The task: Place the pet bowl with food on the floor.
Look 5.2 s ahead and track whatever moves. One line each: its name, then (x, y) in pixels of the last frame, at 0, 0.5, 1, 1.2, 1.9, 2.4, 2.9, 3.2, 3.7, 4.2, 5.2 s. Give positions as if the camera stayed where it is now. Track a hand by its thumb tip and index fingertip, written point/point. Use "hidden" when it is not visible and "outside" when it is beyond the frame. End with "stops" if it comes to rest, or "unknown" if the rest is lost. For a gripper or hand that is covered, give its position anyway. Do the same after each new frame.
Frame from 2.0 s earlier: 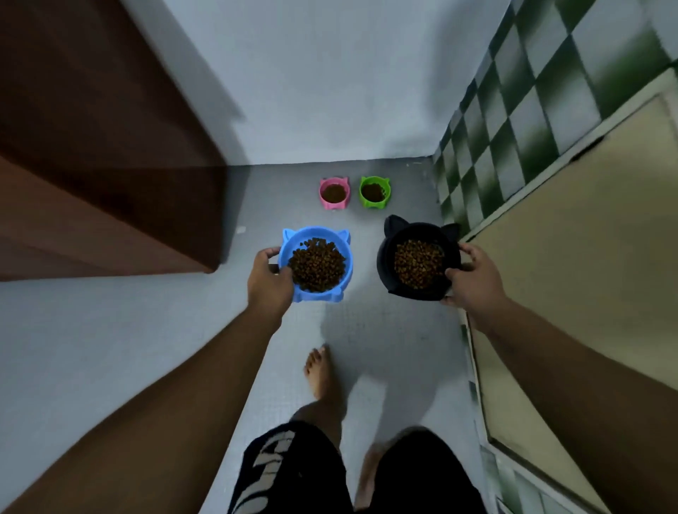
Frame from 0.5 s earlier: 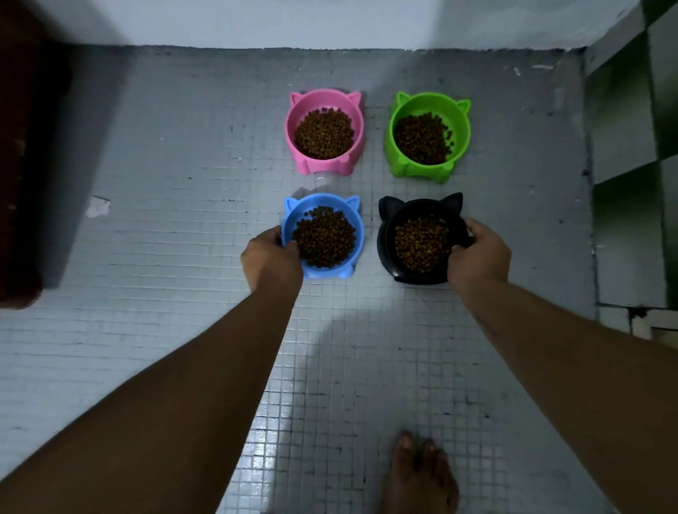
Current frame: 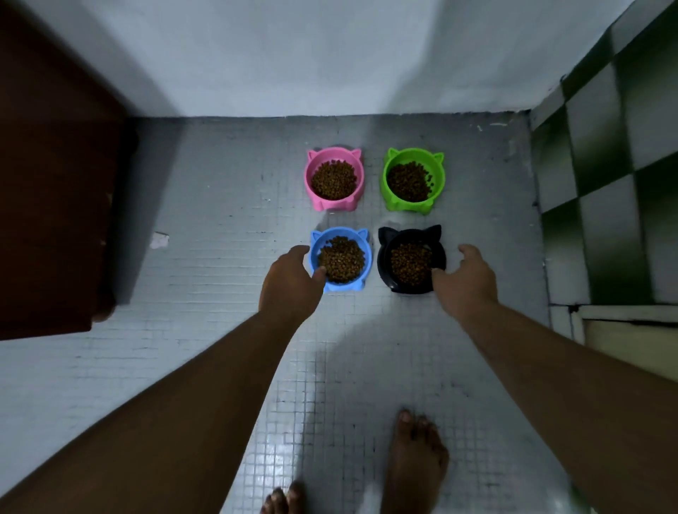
left hand: (323, 266)/(306, 246) outside/(244, 374) unknown
right hand: (436, 269)/(462, 245) (550, 509)/(613, 352) unknown

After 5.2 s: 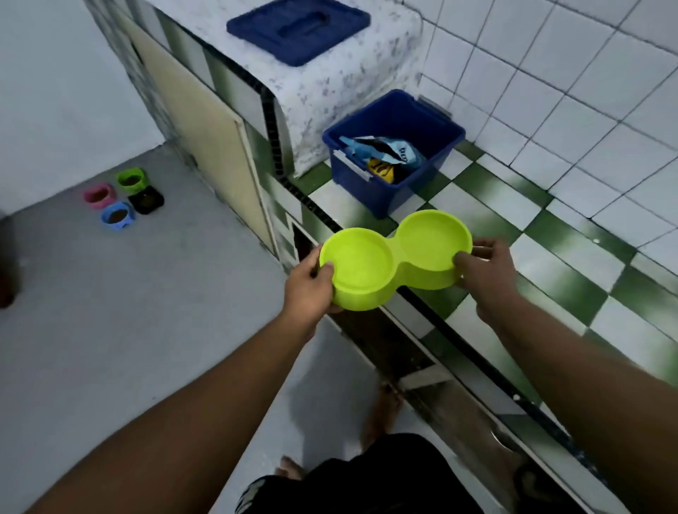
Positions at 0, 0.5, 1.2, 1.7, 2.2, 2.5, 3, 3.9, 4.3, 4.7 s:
lime green double pet bowl: (396, 256) (227, 270) (5, 181) outside outside outside (50, 209) (56, 220) (50, 213) (50, 213)
left hand: (325, 262)/(322, 243) (136, 289)/(145, 273) outside outside outside outside (52, 233)/(48, 233) (70, 243)/(68, 249) (56, 233)/(54, 243) (30, 195)/(27, 197)
right hand: (455, 255)/(469, 245) (294, 244)/(301, 237) (54, 137)/(61, 138) outside/(2, 112) outside (5, 151)/(4, 151) (63, 199)/(63, 189) (76, 228)/(74, 224) (72, 214)/(74, 211) (63, 173)/(64, 169)

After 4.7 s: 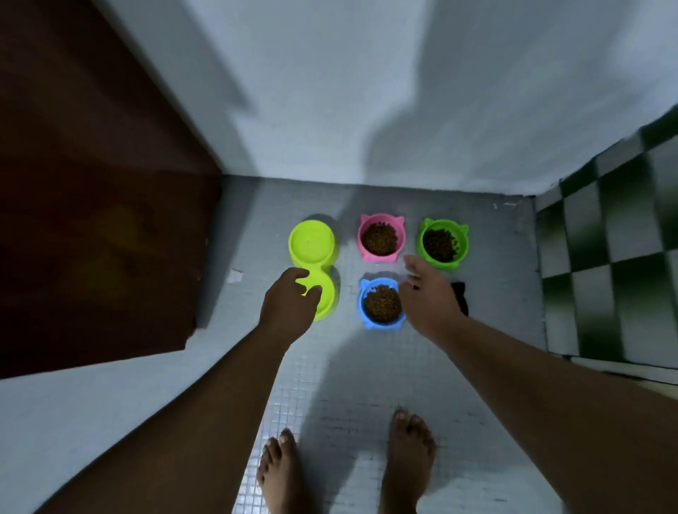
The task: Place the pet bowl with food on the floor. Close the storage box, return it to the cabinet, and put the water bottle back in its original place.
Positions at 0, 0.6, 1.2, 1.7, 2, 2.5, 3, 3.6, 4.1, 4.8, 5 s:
left hand: (318, 286)/(309, 275) (313, 328)/(323, 279) unknown
right hand: (402, 287)/(405, 262) outside unknown

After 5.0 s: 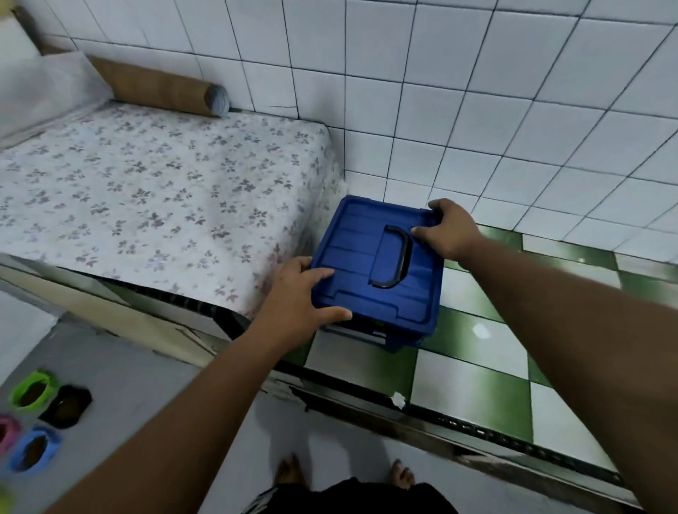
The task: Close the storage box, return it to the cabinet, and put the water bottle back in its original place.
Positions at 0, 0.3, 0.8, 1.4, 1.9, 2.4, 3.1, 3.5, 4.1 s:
blue box lid with black handle: (379, 262) (370, 267) (368, 271) (372, 270) (371, 270) (370, 273) (373, 268) stops
left hand: (351, 310)/(329, 265) (352, 317)/(328, 274) (346, 320)/(325, 277) (337, 361)/(331, 284) (341, 335)/(331, 288) (342, 334)/(331, 289) (345, 333)/(335, 296) (344, 327)/(348, 307) (353, 324)/(355, 315)
right hand: (411, 231)/(431, 205) (407, 236)/(425, 211) (402, 241)/(420, 211) (388, 243)/(409, 206) (387, 246)/(402, 212) (390, 248)/(391, 226) (391, 249)/(393, 230) (391, 245)/(396, 227) (392, 245)/(397, 227)

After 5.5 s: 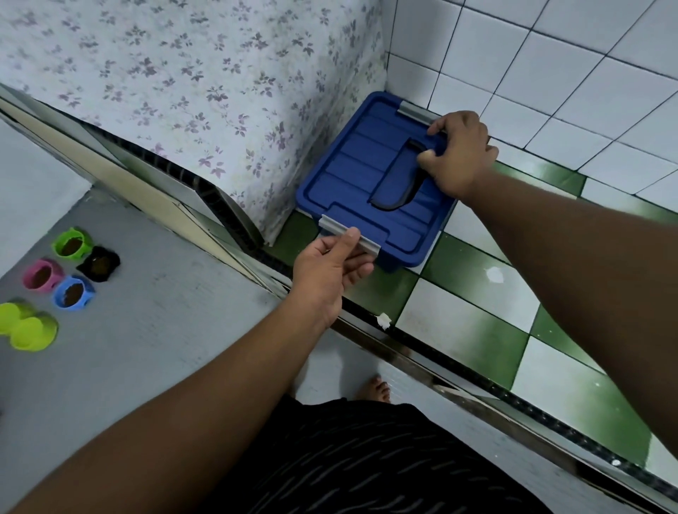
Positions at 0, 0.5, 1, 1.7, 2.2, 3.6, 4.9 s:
blue box lid with black handle: (381, 178) (382, 179) (383, 178) (389, 192) (357, 302) (364, 300) (362, 304)
blue plastic storage box: (380, 196) (380, 196) (383, 196) (392, 216) (339, 327) (358, 309) (361, 323)
left hand: (358, 233)/(356, 239) (370, 216)/(364, 233) (367, 217)/(363, 234) (355, 212)/(309, 171) (324, 313)/(307, 232) (352, 313)/(351, 277) (336, 387)/(341, 340)
right hand: (425, 156)/(429, 134) (425, 155)/(430, 133) (422, 153)/(441, 117) (436, 200)/(468, 150) (373, 363)/(466, 315) (369, 320)/(398, 307) (341, 380)/(374, 351)

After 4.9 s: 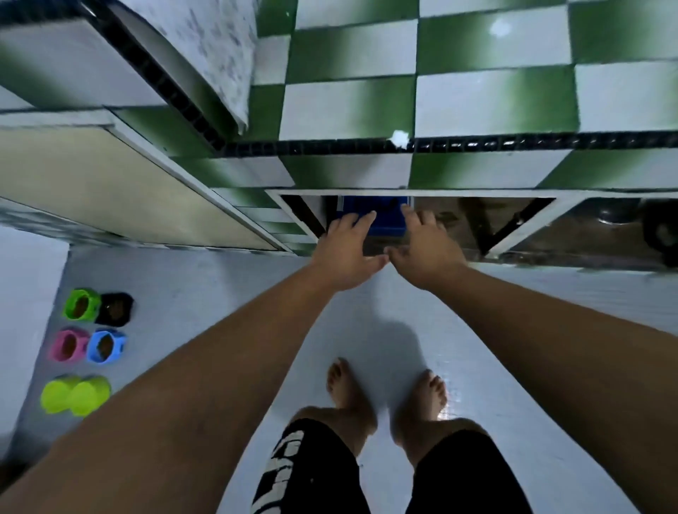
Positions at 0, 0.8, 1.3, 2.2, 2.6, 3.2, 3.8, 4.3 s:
clear water bottle with green label: hidden outside outside outside outside outside (479, 258) (461, 207)
left hand: (386, 255)/(368, 211) (633, 96)/(593, 27) outside outside outside outside (486, 283)/(484, 256) (465, 226)/(456, 205)
right hand: (388, 247)/(408, 202) outside outside unknown

